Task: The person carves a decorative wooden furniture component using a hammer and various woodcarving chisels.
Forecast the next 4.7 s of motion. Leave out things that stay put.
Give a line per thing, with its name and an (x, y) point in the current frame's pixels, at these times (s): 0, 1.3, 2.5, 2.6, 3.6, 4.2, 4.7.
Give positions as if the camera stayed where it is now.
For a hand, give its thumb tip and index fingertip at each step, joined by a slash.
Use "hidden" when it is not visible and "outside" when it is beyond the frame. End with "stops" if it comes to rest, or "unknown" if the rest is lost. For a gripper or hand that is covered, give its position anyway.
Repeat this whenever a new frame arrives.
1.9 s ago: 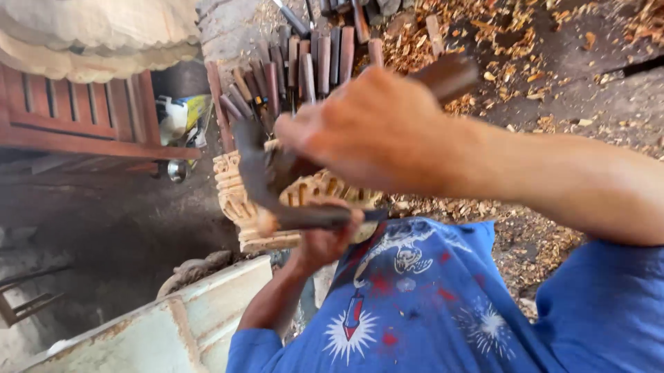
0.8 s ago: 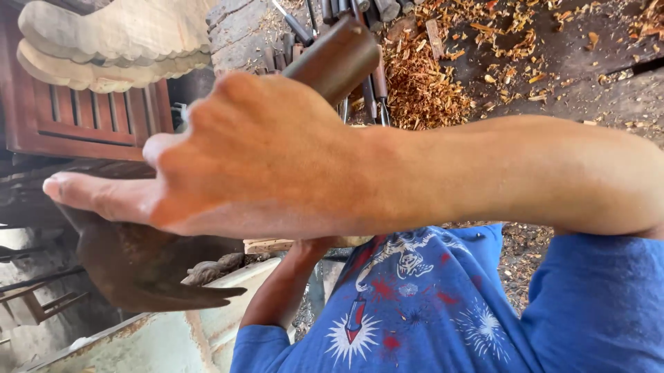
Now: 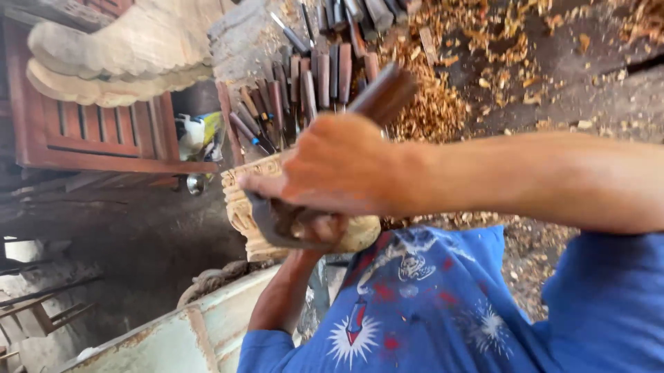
claw hammer with wooden handle: (316, 171) (345, 117) (418, 124) (453, 146) (486, 145) (471, 146) (471, 146)
wide chisel with frayed reddish-brown handle: hidden (259, 181) (213, 128) (203, 114) (285, 87) (280, 105) (280, 105)
carved light wooden furniture piece: (285, 205) (285, 205) (285, 205) (285, 205) (285, 205) (297, 176) (294, 181)
left hand: (353, 202)/(352, 194) (307, 174)/(294, 168) (283, 132)/(267, 117) (275, 122)/(260, 107) (307, 99)/(296, 87) (326, 88)/(304, 69) (305, 120)/(294, 124)
right hand: (297, 179)/(231, 167) (351, 114)/(289, 94) (414, 133)/(407, 106) (443, 144)/(450, 134) (466, 154)/(481, 135) (389, 206)/(373, 175) (390, 201)/(381, 174)

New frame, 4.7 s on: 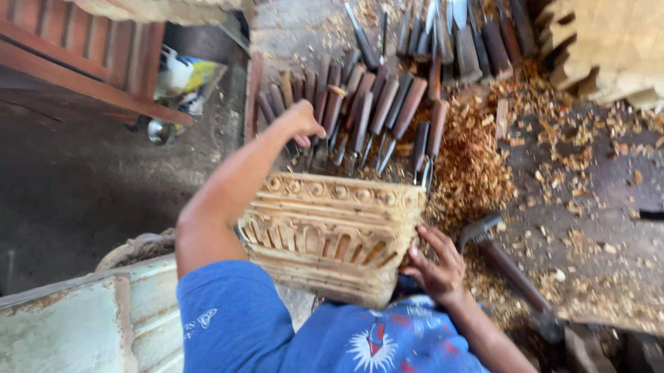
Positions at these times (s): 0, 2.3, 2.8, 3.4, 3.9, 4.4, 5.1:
claw hammer with wooden handle: (504, 265) (508, 187) (560, 190) (536, 221) (514, 267) (441, 256) (463, 232)
narrow chisel with dark handle: hidden (435, 204) (439, 208) (445, 218) (309, 143) (206, 146) (191, 178)
carved light wooden furniture piece: (332, 236) (325, 258) (325, 258) (325, 258) (325, 258) (320, 237) (351, 269)
left hand: (323, 133)/(308, 129) (437, 226)/(445, 198) (439, 234)/(441, 211) (446, 243)/(445, 215) (332, 160)/(328, 141) (227, 148)/(221, 145) (240, 189)/(215, 169)
right hand: (399, 270)/(407, 248) (519, 190)/(519, 170) (517, 185)/(521, 157) (534, 207)/(535, 172) (461, 247)/(472, 227) (405, 252)/(413, 247) (423, 227)/(437, 225)

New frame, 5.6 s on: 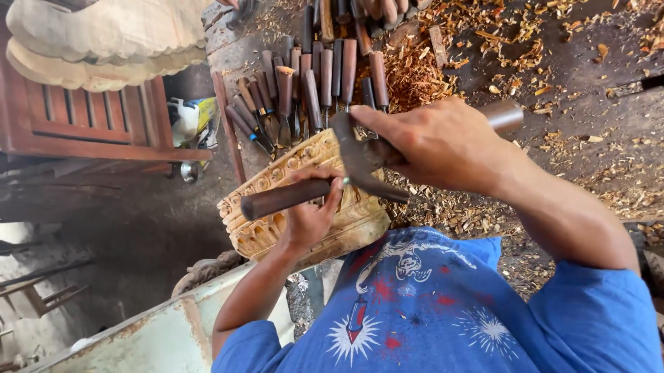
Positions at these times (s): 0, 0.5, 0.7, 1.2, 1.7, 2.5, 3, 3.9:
claw hammer with wooden handle: (399, 147) (291, 165) (265, 179) (295, 140) (313, 148) (300, 140) (261, 150) (357, 95)
narrow chisel with dark handle: (301, 193) hidden hidden hidden hidden hidden (261, 198) (287, 112)
left hand: (335, 183)/(317, 173) (328, 176)/(310, 166) (329, 179)/(311, 167) (334, 180)/(316, 166) (335, 181)/(320, 165) (340, 175)/(324, 158) (348, 183)/(333, 163) (302, 121)/(296, 103)
right hand: (388, 152)/(361, 111) (266, 205)/(173, 177) (245, 214)/(152, 191) (246, 183)/(169, 155) (253, 161)/(166, 132) (270, 175)/(175, 107) (266, 172)/(164, 114) (343, 110)/(295, 45)

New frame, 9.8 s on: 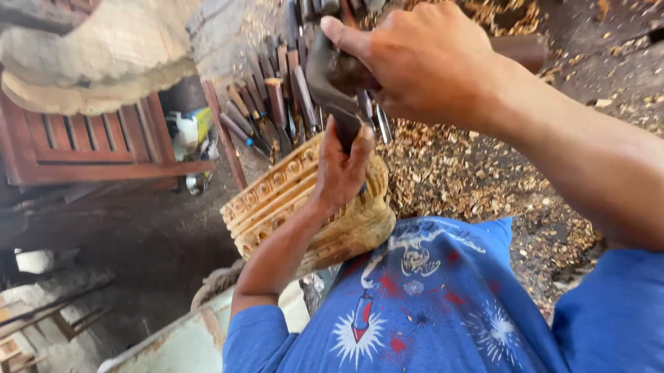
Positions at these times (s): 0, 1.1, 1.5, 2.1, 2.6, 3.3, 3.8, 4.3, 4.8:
claw hammer with wooden handle: (384, 70) (381, 42) (407, 42) (359, 129) (330, 141) (356, 147) (351, 162) (319, 183) (398, 121)
narrow chisel with dark handle: (350, 140) (352, 126) (352, 129) (330, 167) (332, 173) (331, 188) (323, 175) (313, 160) (303, 145)
left hand: (367, 132)/(363, 131) (370, 137)/(366, 134) (374, 143)/(369, 139) (348, 169)/(343, 169) (352, 174)/(348, 176) (335, 175)/(338, 193) (349, 183)/(345, 183) (356, 186)/(354, 181) (328, 155)/(328, 148)
right hand: (376, 72)/(357, 39) (392, 66)/(391, 54) (389, 51)/(364, 45) (343, 140)/(279, 70) (341, 141)/(257, 94) (341, 155)/(264, 111) (323, 183)/(243, 140) (310, 194)/(229, 155) (388, 120)/(321, 70)

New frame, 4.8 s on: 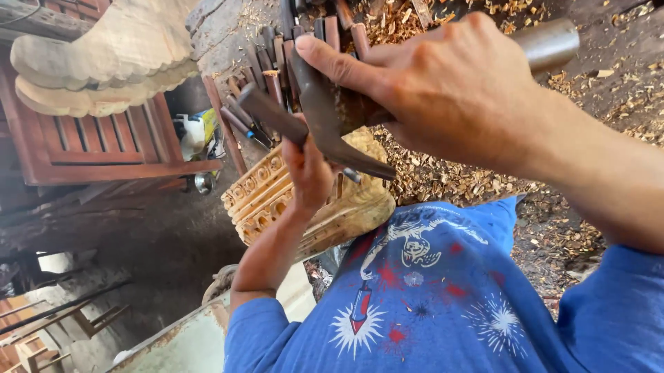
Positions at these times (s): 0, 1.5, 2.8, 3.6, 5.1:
claw hammer with wooden handle: (384, 95) hidden (434, 143) (570, 248) (509, 163)
narrow chisel with dark handle: (296, 130) (346, 133) (373, 183) (442, 247) (369, 95)
left hand: (322, 139)/(322, 133) (372, 144)/(366, 151) (374, 204)/(368, 177) (459, 281)/(441, 248) (359, 89)/(387, 101)

